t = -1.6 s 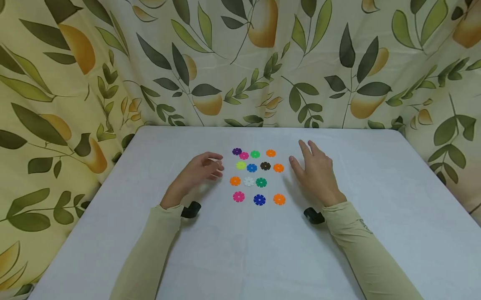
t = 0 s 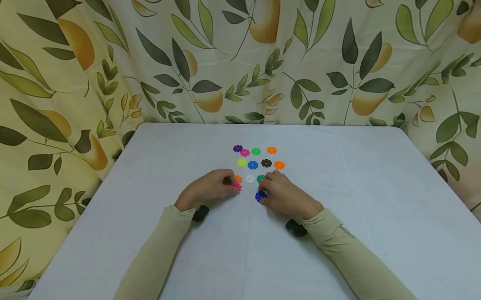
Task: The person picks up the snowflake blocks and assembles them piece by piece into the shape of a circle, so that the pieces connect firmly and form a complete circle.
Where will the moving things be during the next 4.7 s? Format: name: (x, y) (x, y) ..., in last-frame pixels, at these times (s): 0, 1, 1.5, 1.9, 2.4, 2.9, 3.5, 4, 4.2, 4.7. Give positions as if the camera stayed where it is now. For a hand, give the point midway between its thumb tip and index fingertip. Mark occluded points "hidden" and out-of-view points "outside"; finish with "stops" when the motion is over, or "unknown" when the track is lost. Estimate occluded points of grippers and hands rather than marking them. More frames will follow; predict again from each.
pink snowflake block: (237, 189) (234, 176) (238, 178) (242, 179) (249, 182) (249, 182) (250, 185) (252, 183) (253, 184) (253, 180)
dark blue snowflake block: (260, 196) (265, 179) (266, 177) (264, 179) (260, 182) stops
left hand: (245, 189) (239, 176) (244, 179) (249, 181) (256, 184) (258, 185) (259, 187) (260, 187) stops
right hand: (269, 197) (277, 178) (278, 175) (276, 176) (270, 179) (269, 181) (268, 183) (270, 181) (270, 181) (270, 177)

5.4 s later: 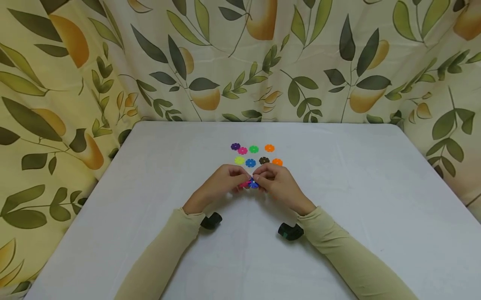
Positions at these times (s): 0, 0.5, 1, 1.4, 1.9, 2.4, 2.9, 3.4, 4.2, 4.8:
dark blue snowflake block: (253, 183) (248, 175) (247, 175) (247, 178) (248, 179) (248, 174) stops
left hand: (259, 179) (252, 174) (252, 173) (253, 176) (252, 177) (252, 174) (255, 176) (255, 177) (254, 175) (253, 170)
right hand: (263, 177) (269, 171) (268, 176) (273, 179) (271, 174) (266, 176) (264, 178) (266, 178) (264, 178) (275, 182)

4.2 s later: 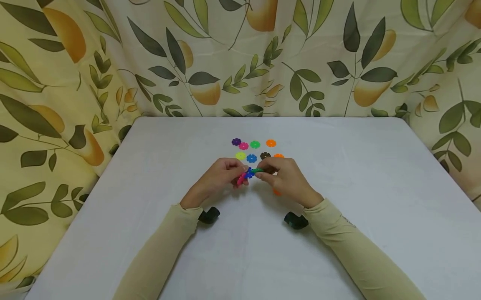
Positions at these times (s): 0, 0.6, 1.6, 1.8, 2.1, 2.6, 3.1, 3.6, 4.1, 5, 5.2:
pink snowflake block: (241, 179) (240, 178) (241, 181) (241, 180) (241, 182) (243, 187) (245, 190) (245, 191) (243, 193) (241, 192) (240, 187)
dark blue snowflake block: (249, 173) (246, 172) (245, 173) (245, 174) (245, 176) (246, 181) (250, 183) (251, 186) (248, 187) (247, 184) (244, 182)
orange snowflake block: (277, 193) (277, 193) (278, 189) (280, 188) (283, 180) (274, 173) (268, 172) (265, 174) (262, 177) (260, 174) (258, 171)
left hand: (255, 172) (254, 167) (255, 168) (255, 168) (257, 169) (259, 173) (263, 177) (265, 179) (262, 180) (260, 178) (259, 176)
right hand: (265, 174) (276, 178) (285, 189) (287, 190) (287, 185) (283, 172) (276, 170) (274, 172) (271, 175) (267, 170) (267, 167)

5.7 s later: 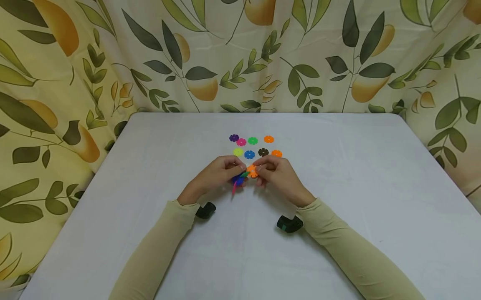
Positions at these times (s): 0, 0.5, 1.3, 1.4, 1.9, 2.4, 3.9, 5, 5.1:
pink snowflake block: (234, 188) (230, 193) (228, 192) (228, 192) (229, 195) (231, 196) (232, 199) (236, 194) (236, 196)
dark blue snowflake block: (238, 181) (232, 183) (227, 182) (226, 182) (227, 184) (228, 185) stops
dark green snowflake block: (244, 175) (238, 176) (230, 175) (230, 174) (229, 177) (231, 177) (235, 180) stops
orange snowflake block: (252, 171) (245, 171) (236, 169) (235, 168) (234, 169) (236, 169) (241, 175) (237, 169) (238, 171)
left hand: (254, 170) (252, 171) (242, 167) (241, 167) (240, 168) (243, 171) (250, 175) (246, 166) (246, 167)
right hand: (263, 168) (265, 165) (256, 172) (255, 170) (260, 170) (260, 168) (255, 174) (270, 156) (271, 157)

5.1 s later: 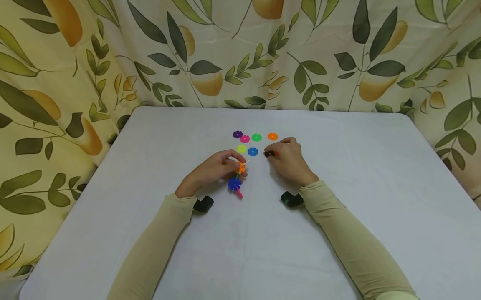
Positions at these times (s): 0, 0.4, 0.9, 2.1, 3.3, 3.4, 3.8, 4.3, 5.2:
pink snowflake block: (239, 193) (238, 198) (237, 199) (236, 202) (237, 205) (236, 204) (230, 201) (230, 200) (238, 204)
dark blue snowflake block: (234, 184) (234, 189) (233, 190) (232, 192) (231, 195) (229, 195) (223, 193) (221, 194) (230, 199)
dark green snowflake block: (238, 177) (236, 180) (235, 181) (235, 183) (233, 186) (230, 186) (222, 184) (219, 186) (228, 190)
orange snowflake block: (241, 168) (241, 173) (240, 173) (240, 177) (235, 179) (231, 178) (221, 176) (216, 177) (226, 181)
white snowflake block: hidden (245, 166) (247, 165) (247, 169) (242, 172) (237, 170) (225, 168) (219, 169) (230, 172)
brown snowflake block: (269, 153) (273, 155) (276, 153) (252, 165) (247, 166) (243, 165) (231, 163) (225, 162) (236, 167)
orange snowflake block: hidden hidden hidden hidden hidden hidden (237, 167) (235, 167) (248, 165)
left hand: (250, 164) (253, 165) (253, 167) (255, 171) (251, 172) (247, 171) (237, 167) (231, 165) (243, 168)
right hand: (275, 155) (278, 156) (279, 155) (261, 164) (257, 162) (258, 159) (252, 164) (245, 167) (259, 166)

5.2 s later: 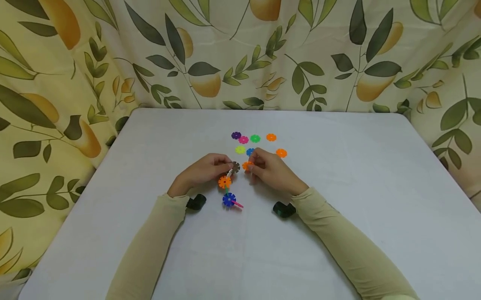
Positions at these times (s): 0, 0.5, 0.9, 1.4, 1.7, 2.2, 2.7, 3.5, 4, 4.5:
pink snowflake block: (238, 205) (242, 204) (241, 205) (245, 209) stops
light blue snowflake block: (250, 152) (250, 152) (250, 152) (250, 152) (250, 152) (250, 152) (260, 156) (251, 165) (248, 164) (244, 165)
right hand: (257, 167) (257, 167) (256, 170) (256, 168) (261, 152) (258, 152) (264, 158) (260, 162) (257, 161) (253, 162)

